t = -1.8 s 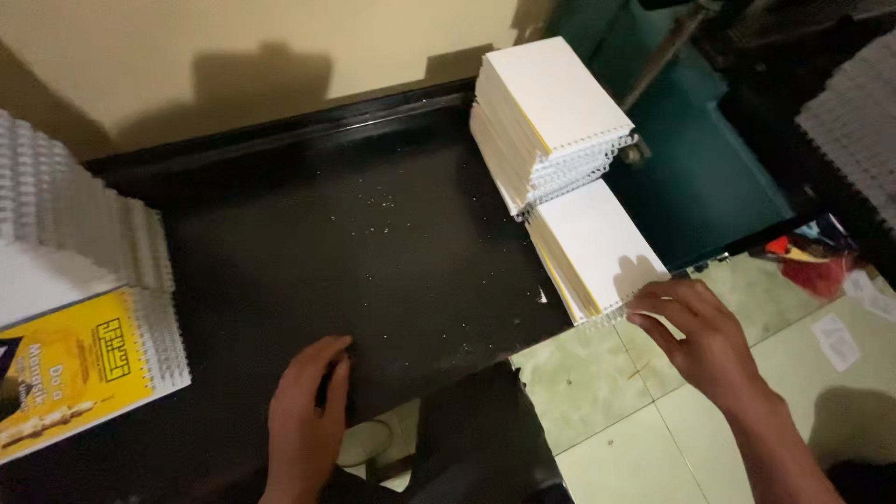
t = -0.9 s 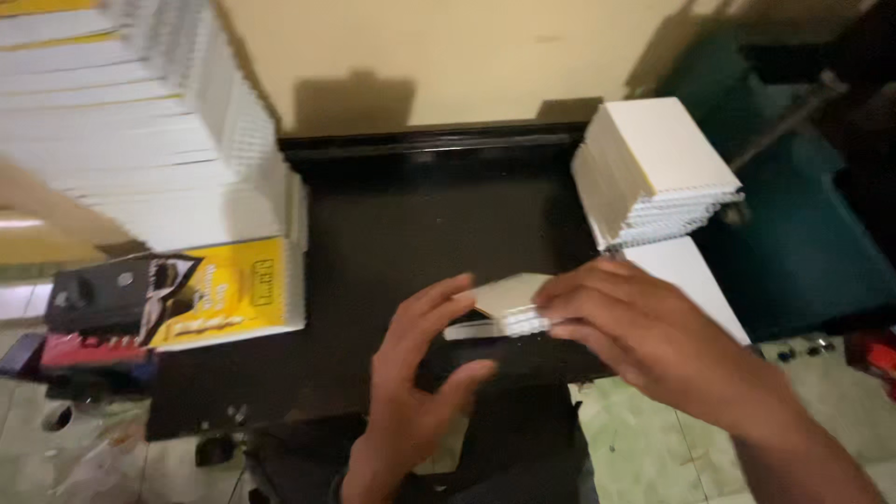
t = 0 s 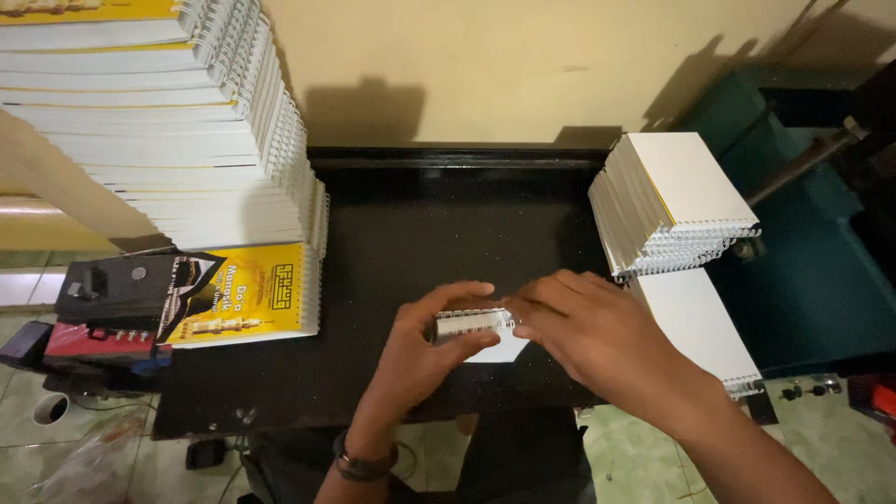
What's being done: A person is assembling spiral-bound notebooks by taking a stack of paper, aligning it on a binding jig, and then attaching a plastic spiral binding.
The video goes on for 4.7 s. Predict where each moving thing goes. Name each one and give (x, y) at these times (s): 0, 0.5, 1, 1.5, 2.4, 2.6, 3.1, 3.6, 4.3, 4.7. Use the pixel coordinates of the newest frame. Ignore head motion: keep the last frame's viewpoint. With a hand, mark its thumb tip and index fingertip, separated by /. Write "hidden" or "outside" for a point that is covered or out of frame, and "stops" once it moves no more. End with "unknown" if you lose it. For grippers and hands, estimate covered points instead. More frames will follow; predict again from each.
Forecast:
spiral notebook with yellow and white cover: (483, 333) (485, 339) (491, 362) (494, 334) (487, 290) (484, 288) (480, 250) (479, 213) stops
left hand: (498, 337)/(494, 293) (495, 345)/(491, 288) (501, 356)/(497, 294) (485, 325)/(476, 268) (459, 328)/(417, 285) (479, 348)/(438, 288) (473, 304)/(445, 241) (439, 258)/(413, 218) (472, 262)/(422, 211) (472, 258)/(437, 212)
right hand: (521, 324)/(507, 307) (524, 334)/(508, 307) (522, 348)/(520, 318) (525, 329)/(521, 298) (539, 266)/(546, 250) (502, 319)/(520, 287) (489, 305)/(513, 249) (512, 268)/(542, 217) (492, 270)/(522, 218) (492, 258)/(514, 221)

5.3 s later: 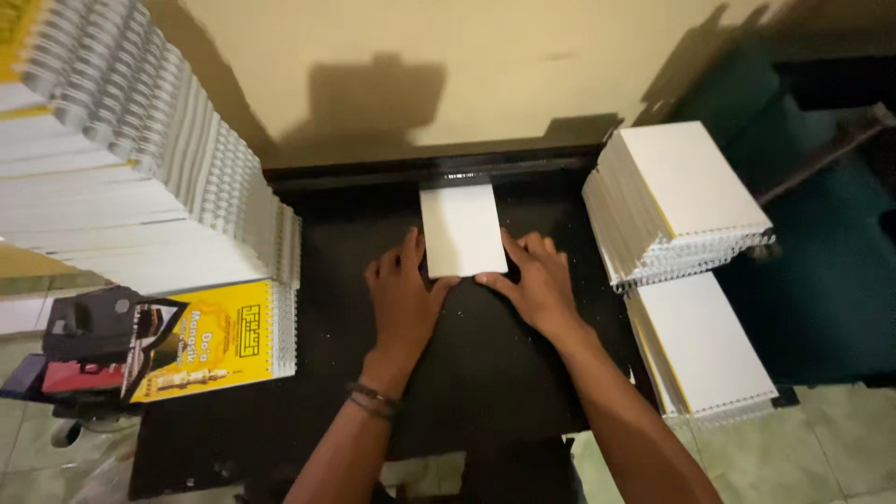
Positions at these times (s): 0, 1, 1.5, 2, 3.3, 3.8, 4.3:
spiral notebook with yellow and white cover: (463, 228) (459, 230) (461, 229) (461, 229) (473, 306) (455, 336) (432, 334)
left hand: (455, 277)/(412, 229) (455, 279)/(413, 232) (454, 278)/(413, 233) (458, 288)/(416, 235) (439, 359)/(403, 310) (448, 377)/(446, 338) (411, 366)/(402, 329)
right hand: (479, 278)/(500, 233) (480, 277)/(500, 233) (479, 275)/(501, 232) (479, 279)/(501, 235) (494, 327)/(495, 314) (463, 379)/(494, 289) (616, 289)/(612, 272)

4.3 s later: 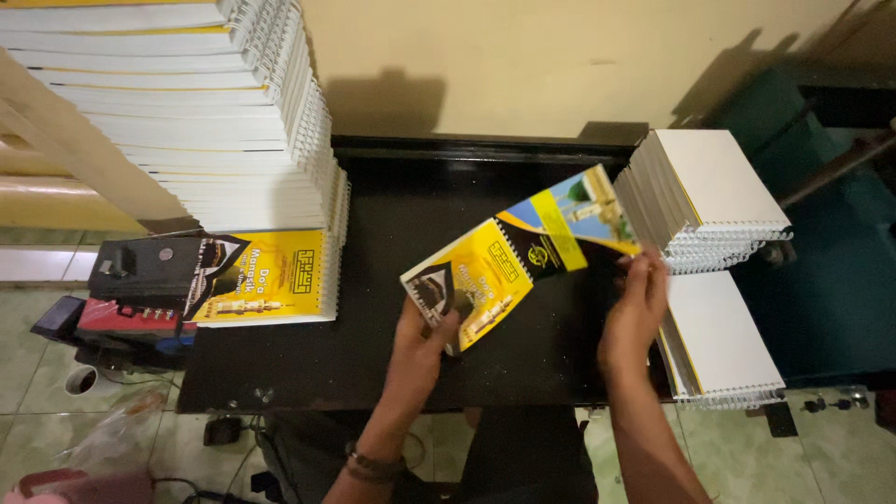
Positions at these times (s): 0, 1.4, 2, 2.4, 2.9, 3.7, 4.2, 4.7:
spiral notebook with yellow and white cover: (473, 284) (486, 295) (483, 301) (484, 299) (374, 299) (247, 274) stops
left hand: (449, 315)/(441, 283) (470, 312)/(421, 251) (453, 312)/(432, 283) (445, 315)/(443, 299) (324, 307)/(313, 282) (176, 290)/(171, 280) (179, 288)/(180, 277) (171, 313)/(155, 285)
right hand: (644, 260)/(640, 248) (535, 305)/(535, 285) (533, 301)/(534, 283) (521, 306)/(524, 283) (439, 299)/(456, 267) (305, 271)/(325, 240) (304, 274)/(329, 235) (305, 291)/(327, 239)

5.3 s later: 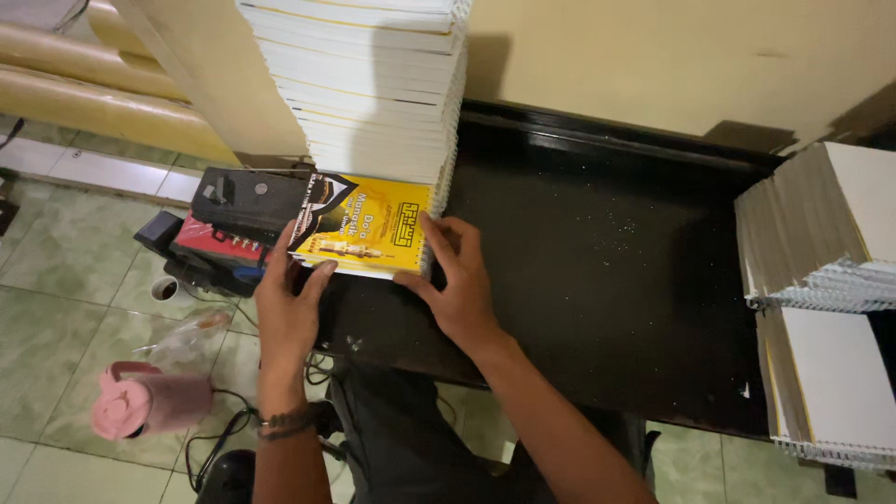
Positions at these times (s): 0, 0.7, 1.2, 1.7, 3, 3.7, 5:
spiral notebook with yellow and white cover: (843, 378) (843, 378) (843, 378) (843, 378) (843, 378) (843, 378) (867, 387)
left hand: (334, 260)/(293, 219) (356, 265)/(280, 214) (363, 266)/(271, 201) (350, 260)/(267, 201) (358, 254)/(296, 202) (354, 265)/(297, 213) (523, 324)/(530, 302)
right hand: (395, 278)/(424, 214) (400, 280)/(440, 229) (402, 274)/(443, 226) (401, 270)/(444, 225) (400, 264)/(448, 207) (408, 275)/(445, 229) outside

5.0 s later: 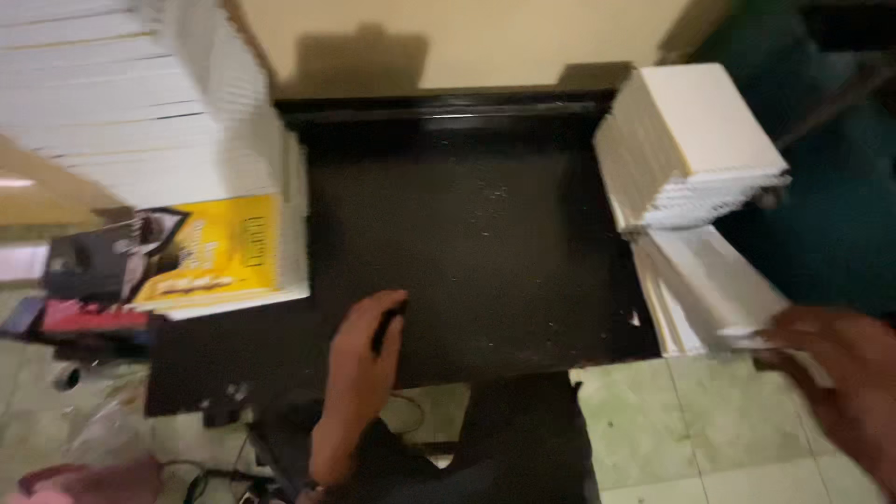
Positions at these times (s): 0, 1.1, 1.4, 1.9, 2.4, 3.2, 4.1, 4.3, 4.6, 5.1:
spiral notebook with yellow and white cover: (725, 287) (443, 323) (443, 322) (477, 307) (486, 311) (473, 245) (457, 235) (460, 235) (456, 238) (462, 178)
left hand: (397, 321)/(401, 296) (433, 330)/(434, 300) (428, 328)/(430, 307) (484, 323)/(485, 288) (482, 323)/(488, 288) (446, 287)/(404, 247) (432, 294)/(397, 240) (424, 285)/(393, 239) (438, 285)/(383, 232) (459, 229)/(417, 170)
right hand: (764, 365)/(762, 331) (498, 326)/(477, 294) (491, 329)/(473, 291) (519, 311)/(502, 281) (521, 315)/(512, 285) (520, 239)/(537, 224) (493, 292)/(521, 247) (506, 294)/(538, 247) (498, 308)/(544, 241) (480, 232)/(502, 184)

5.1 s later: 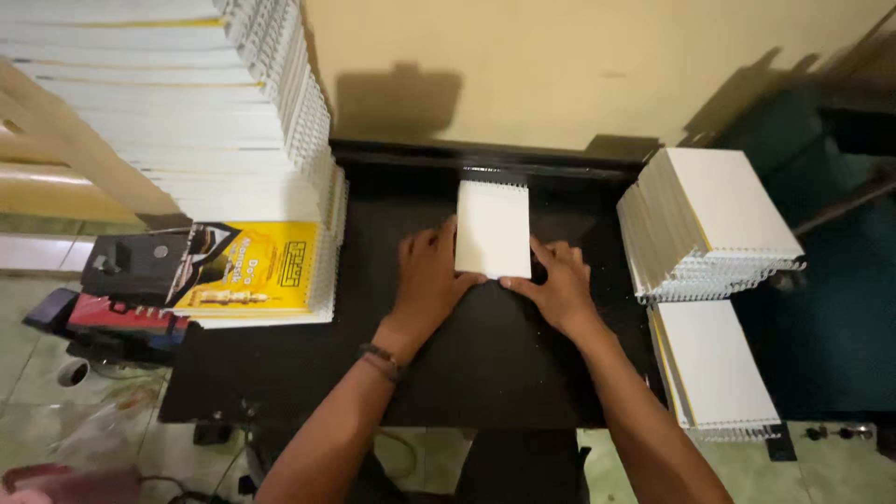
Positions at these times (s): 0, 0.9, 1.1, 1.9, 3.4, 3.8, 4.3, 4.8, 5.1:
spiral notebook with yellow and white cover: (493, 230) (494, 222) (494, 223) (494, 223) (496, 223) (487, 280) (512, 326) (513, 326) (498, 317)
left hand: (485, 277)/(452, 217) (485, 266)/(455, 214) (486, 265)/(455, 212) (487, 264)/(457, 217) (484, 263)/(454, 217) (460, 265)/(435, 248) (484, 305)/(486, 292) (483, 333)/(441, 282) (469, 369)/(488, 321)
right hand: (504, 282)/(529, 239) (503, 268)/(528, 226) (503, 270)/(529, 229) (506, 268)/(529, 227) (506, 267)/(530, 228) (529, 278)/(533, 273) (561, 304)/(570, 268) (532, 339)/(528, 316) (514, 340)/(501, 327)

